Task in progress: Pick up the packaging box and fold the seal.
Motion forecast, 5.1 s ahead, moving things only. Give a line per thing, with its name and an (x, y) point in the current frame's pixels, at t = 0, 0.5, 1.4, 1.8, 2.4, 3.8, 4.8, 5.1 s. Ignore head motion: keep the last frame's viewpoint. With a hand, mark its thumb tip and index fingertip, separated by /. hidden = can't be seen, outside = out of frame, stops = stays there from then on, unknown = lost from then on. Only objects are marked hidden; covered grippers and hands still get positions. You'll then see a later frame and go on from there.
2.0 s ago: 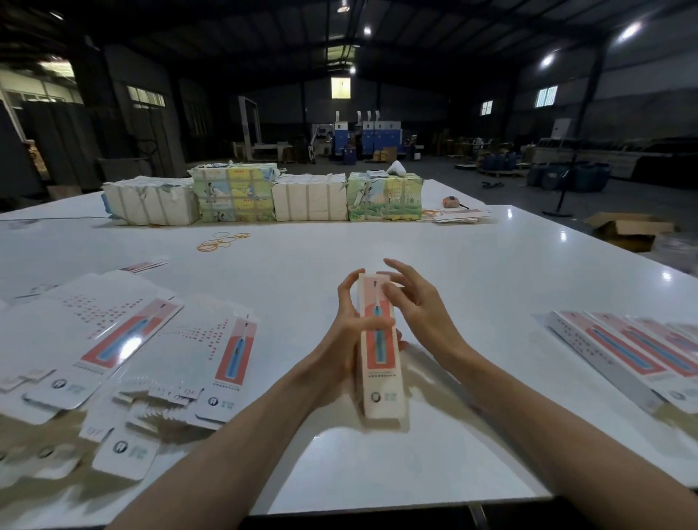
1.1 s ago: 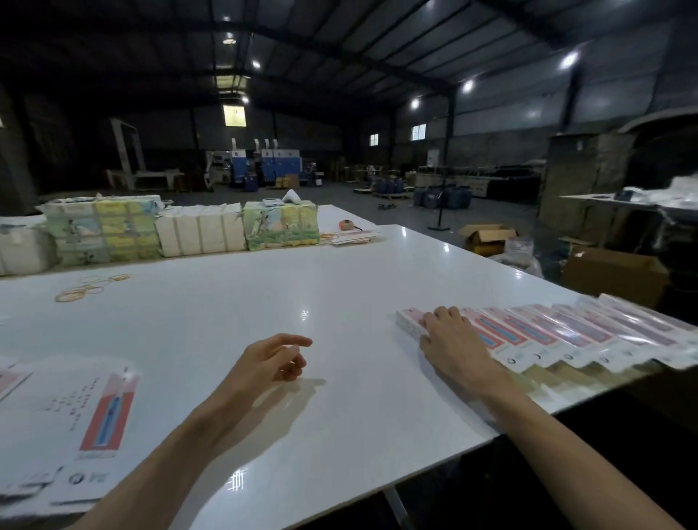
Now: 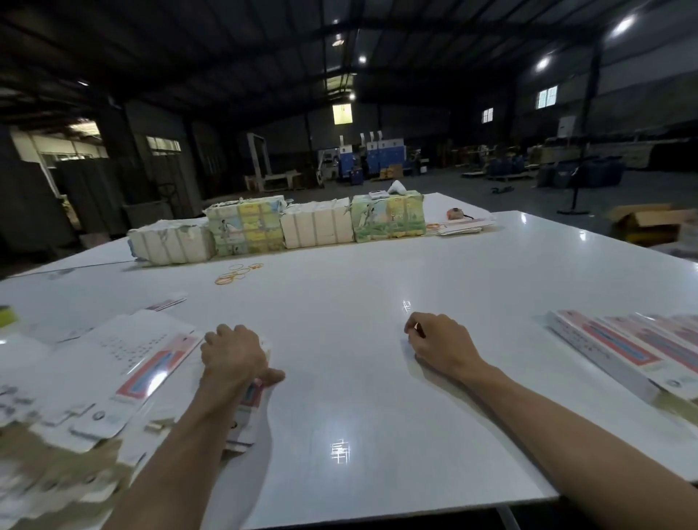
white and pink toothbrush box: (251, 393) (238, 389) (378, 362) (377, 361) (378, 349) (372, 367) (379, 376) (379, 377)
left hand: (280, 374)/(235, 339) (266, 369)/(219, 345) (380, 310)/(406, 336) (365, 307)/(404, 333) (380, 301)/(403, 340) (409, 346)/(378, 300) (417, 357)/(392, 303) (417, 358)/(390, 301)
right hand: (419, 330)/(410, 333) (419, 332)/(410, 337) (398, 299)/(394, 281) (395, 305)/(388, 304) (400, 288)/(390, 295) (397, 294)/(392, 287) (410, 285)/(398, 299) (404, 299)/(399, 302)

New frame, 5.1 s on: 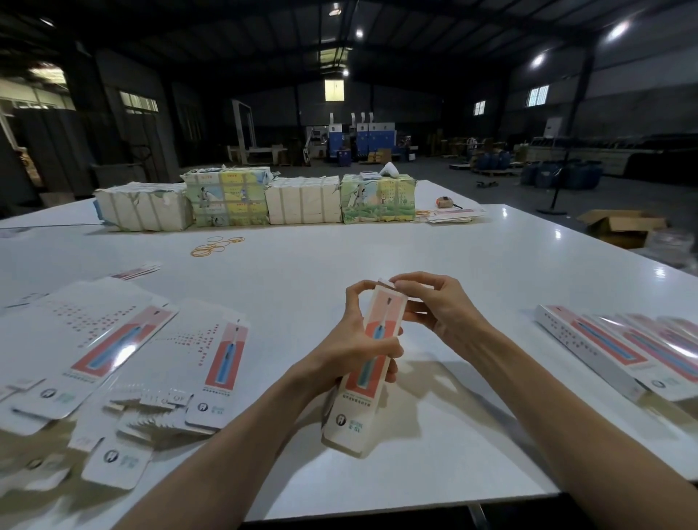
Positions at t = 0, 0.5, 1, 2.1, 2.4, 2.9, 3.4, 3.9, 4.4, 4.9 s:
white and pink toothbrush box: (369, 364) (366, 364) (363, 356) (434, 304) (561, 342) (603, 348) stops
white and pink toothbrush box: (219, 366) (219, 366) (219, 366) (219, 366) (219, 366) (219, 366) (213, 366) (207, 366) (339, 311) (374, 346)
left hand: (407, 345)/(383, 285) (406, 347)/(385, 280) (397, 338)/(374, 283) (361, 294)/(363, 291) (391, 327)/(403, 340) (388, 330)/(400, 342) (307, 326)/(289, 321) (233, 348)/(184, 302) (362, 301)/(359, 297) (394, 319)/(391, 321)
right hand: (397, 283)/(392, 286) (398, 286)/(391, 289) (386, 289)/(379, 288) (423, 316)/(428, 284) (549, 341)/(552, 315) (464, 299)/(468, 298) (409, 321)/(405, 325) (408, 322)/(401, 328) (406, 319)/(399, 325) (390, 292)/(386, 274)

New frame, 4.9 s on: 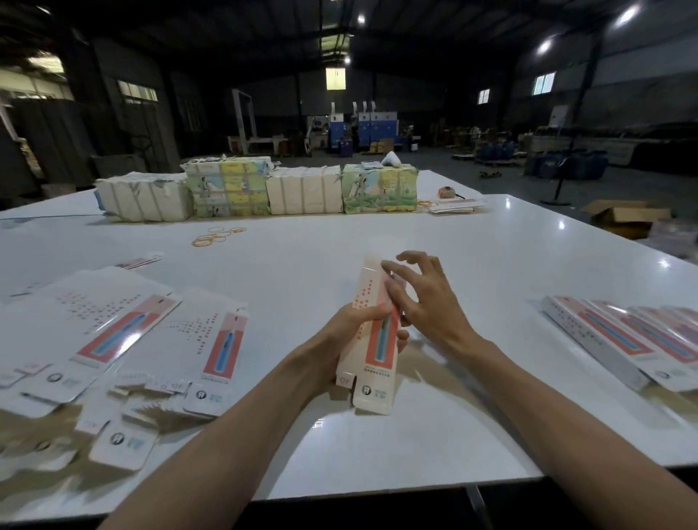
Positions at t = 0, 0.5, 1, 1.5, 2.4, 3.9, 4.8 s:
white and pink toothbrush box: (375, 333) (372, 331) (375, 328) (360, 318) (365, 339) (368, 349) (362, 347)
left hand: (395, 307)/(392, 310) (378, 278)/(406, 306) (380, 273)/(405, 314) (346, 265)/(390, 297) (401, 312)/(372, 265) (408, 336)/(387, 269) (406, 332)/(381, 269)
right hand: (391, 281)/(387, 263) (392, 269)/(391, 275) (404, 262)/(394, 275) (377, 278)/(382, 250) (380, 280)/(378, 273) (407, 270)/(402, 273) (393, 280)/(387, 274)

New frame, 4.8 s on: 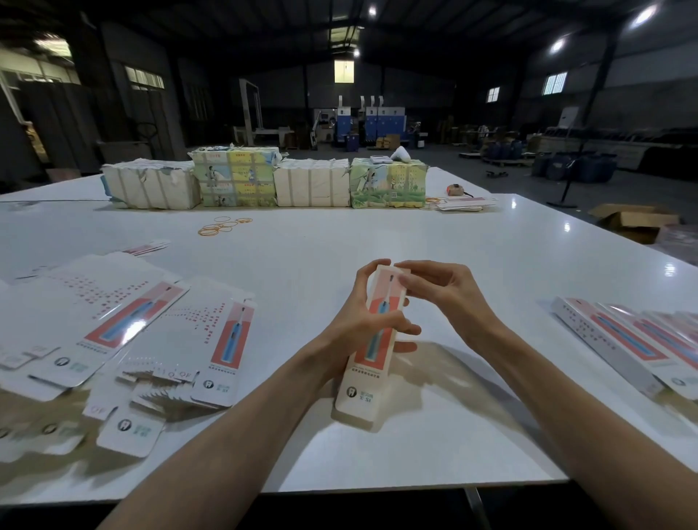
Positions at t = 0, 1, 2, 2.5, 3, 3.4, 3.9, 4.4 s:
white and pink toothbrush box: (374, 342) (416, 301) (612, 336) stops
white and pink toothbrush box: (117, 323) (117, 323) (117, 323) (117, 323) (89, 332) (81, 317) (206, 271) (375, 326)
left hand: (416, 328)/(392, 264) (380, 270)/(385, 267) (403, 313)/(418, 310) (256, 278)/(260, 269) (170, 296)/(142, 282) (168, 291)/(146, 265) (238, 246)/(217, 251) (382, 277)/(390, 292)
right hand: (404, 275)/(398, 269) (398, 301)/(405, 274) (431, 284)/(434, 289) (413, 307)/(410, 312) (415, 308)/(409, 315) (413, 309)/(407, 316) (411, 309)/(405, 316) (420, 284)/(409, 282)

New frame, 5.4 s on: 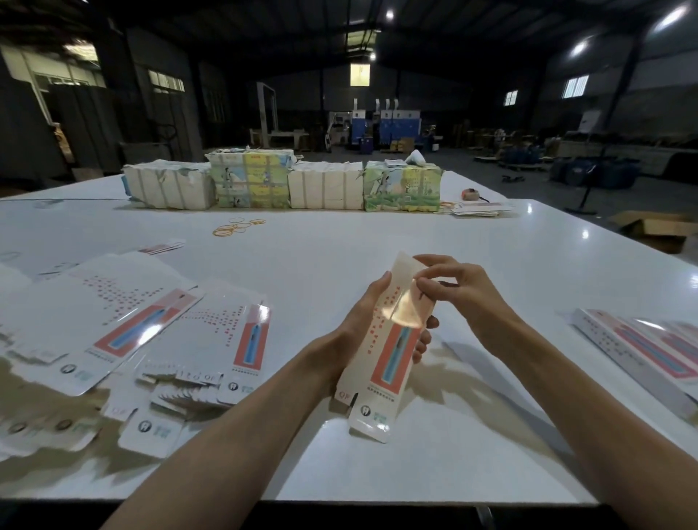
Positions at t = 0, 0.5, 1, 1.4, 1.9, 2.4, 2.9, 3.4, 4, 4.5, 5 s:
white and pink toothbrush box: (390, 342) (377, 337) (395, 328) (389, 338) (393, 346) (393, 346) (395, 347) (387, 344) (388, 333) (439, 307) (604, 344)
left hand: (394, 276)/(431, 319) (384, 266)/(407, 305) (380, 264)/(376, 253) (427, 318)/(391, 261) (436, 332)/(411, 273) (432, 331)/(408, 273) (436, 342)/(410, 263) (425, 331)/(400, 267) (407, 294)/(373, 263) (408, 283)/(392, 270) (418, 318)/(432, 316)
right hand: (417, 279)/(413, 286) (408, 276)/(410, 257) (409, 274)/(415, 251) (407, 279)/(407, 267) (432, 271)/(421, 264) (431, 267)/(416, 268) (433, 272)/(421, 272) (417, 278)/(412, 268) (406, 291)/(406, 264) (430, 322)/(430, 293) (595, 346)/(586, 310)

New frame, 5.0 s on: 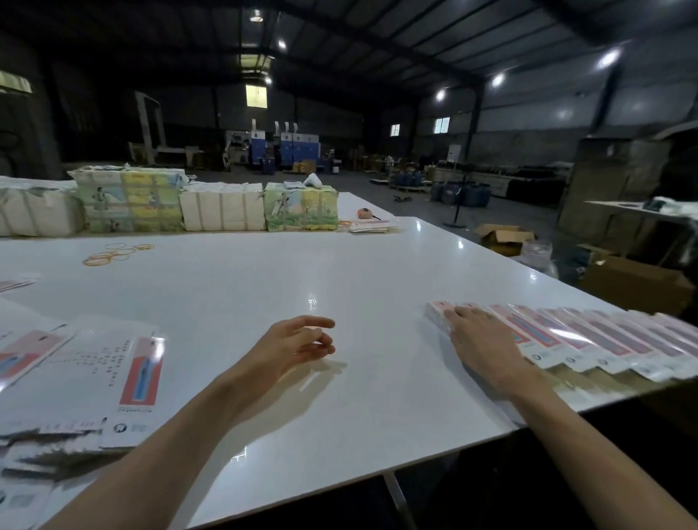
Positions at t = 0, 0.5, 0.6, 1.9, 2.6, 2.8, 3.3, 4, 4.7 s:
white and pink toothbrush box: (460, 328) (475, 330) stops
white and pink toothbrush box: (135, 384) (135, 384) (135, 384) (125, 377) (285, 339) (282, 341) (282, 342) (293, 337) (288, 332)
left hand: (318, 327)/(330, 323) (315, 329)/(328, 331) (315, 333)/(324, 329) (158, 346)/(129, 334) (286, 291)/(318, 316) (274, 286)/(311, 311) (278, 290)/(308, 312) (288, 283)/(325, 317) (271, 283)/(305, 300)
right hand: (456, 331)/(448, 303) (335, 322)/(335, 321) (330, 325)/(330, 324) (330, 329)/(324, 334) (327, 294)/(322, 278) (301, 290)/(298, 272) (297, 286)/(294, 284) (314, 274)/(309, 292) (296, 290)/(299, 264)

